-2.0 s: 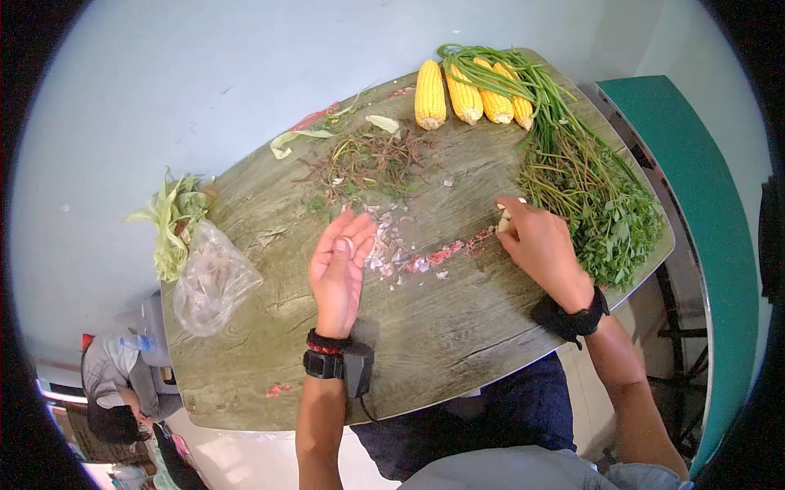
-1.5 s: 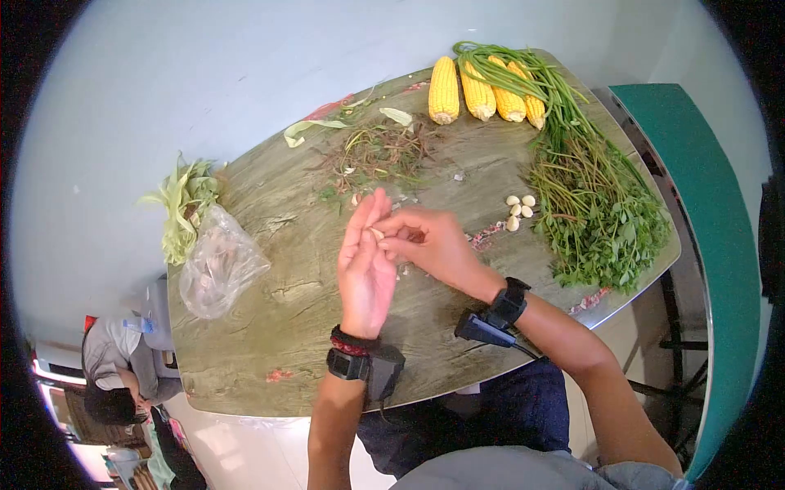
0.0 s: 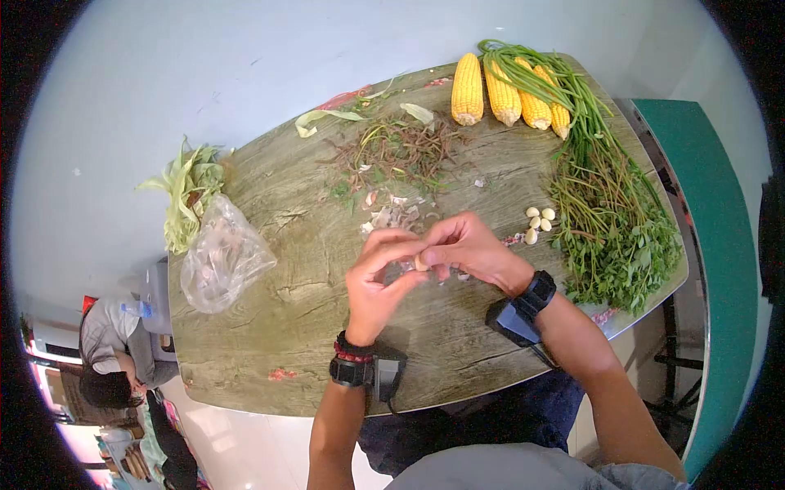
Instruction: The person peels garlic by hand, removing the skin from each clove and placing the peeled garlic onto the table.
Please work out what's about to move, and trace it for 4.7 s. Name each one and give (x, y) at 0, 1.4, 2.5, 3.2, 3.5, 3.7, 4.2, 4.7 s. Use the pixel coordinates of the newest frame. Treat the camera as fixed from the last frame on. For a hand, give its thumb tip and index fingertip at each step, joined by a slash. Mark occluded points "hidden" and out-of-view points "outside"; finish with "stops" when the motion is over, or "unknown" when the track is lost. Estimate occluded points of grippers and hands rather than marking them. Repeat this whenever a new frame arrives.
left hand: (426, 274)/(419, 245) (423, 264)/(425, 254) (420, 260)/(412, 236) (424, 264)/(415, 238) (422, 263)/(413, 239) (424, 265)/(416, 240) (413, 256)/(415, 239) (413, 259)/(415, 247)
right hand: (422, 257)/(417, 257) (412, 269)/(435, 253) (428, 231)/(414, 240) (425, 240)/(418, 253) (422, 244)/(405, 246) (425, 246)/(412, 254) (427, 230)/(425, 245) (421, 238)/(421, 253)

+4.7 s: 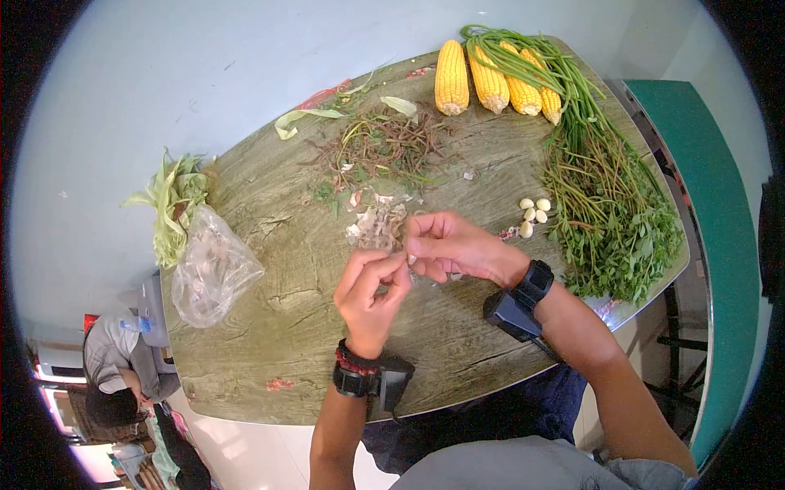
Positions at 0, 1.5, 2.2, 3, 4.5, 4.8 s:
small pale garlic clove: (411, 257) (404, 250) (403, 257) (405, 254) hidden (410, 234)
left hand: (402, 263)/(402, 251) (391, 261)/(391, 244) (403, 264)/(398, 235) (402, 260)/(400, 234) (386, 253)/(386, 234) (400, 251)/(398, 232)
right hand: (409, 241)/(410, 256) (409, 239)/(406, 253) (405, 248)/(400, 260) (407, 243)/(401, 253) (413, 224)/(392, 208) (408, 238)/(385, 206)

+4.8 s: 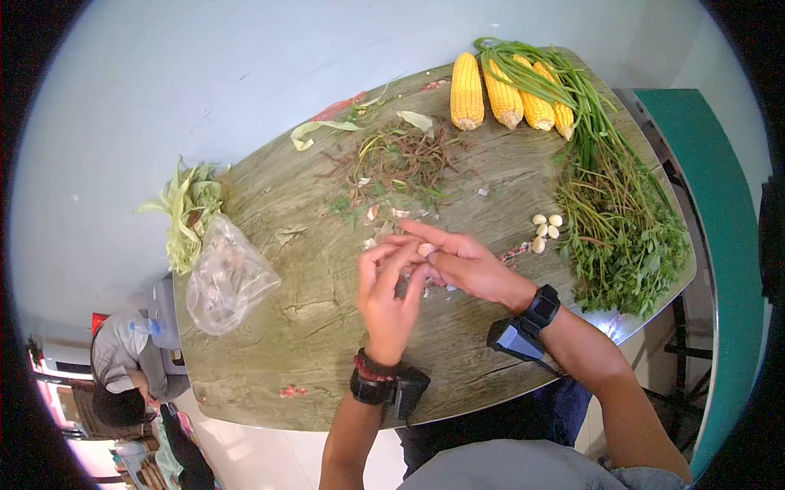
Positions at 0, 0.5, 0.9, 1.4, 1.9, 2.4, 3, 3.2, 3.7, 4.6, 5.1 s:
small pale garlic clove: (427, 250) (416, 254) (413, 255) (416, 267) (419, 271) (420, 270) (421, 273) (421, 273) (423, 276) (436, 234) (430, 250)
left hand: (417, 266)/(415, 249) (409, 263)/(406, 250) (406, 261)/(403, 251) (409, 273)/(405, 268) (411, 277)/(407, 272) (415, 274)/(409, 265) (415, 278)/(407, 274) (415, 277)/(408, 274) (414, 279)/(408, 278) (421, 276)/(415, 274) (408, 266)/(403, 262)
right hand: (425, 254)/(403, 222) (422, 256)/(409, 225) (424, 258)/(413, 249) (426, 274)/(427, 266) (428, 279)/(429, 272) (427, 278)/(411, 260) (427, 285)/(413, 266) (427, 285)/(413, 266) (430, 288)/(416, 269) (446, 235)/(429, 223) (438, 247)/(426, 241)

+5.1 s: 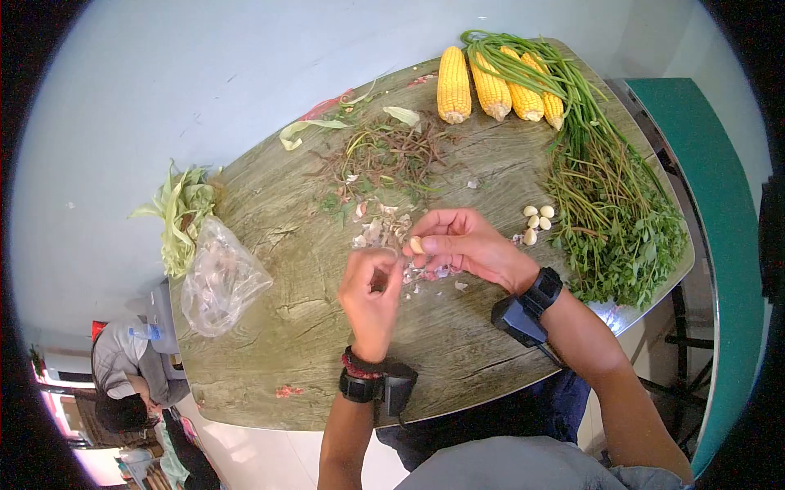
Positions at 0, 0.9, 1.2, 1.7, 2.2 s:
right hand: (424, 242)/(413, 236) (417, 253)/(414, 252) (416, 257)/(419, 258) stops

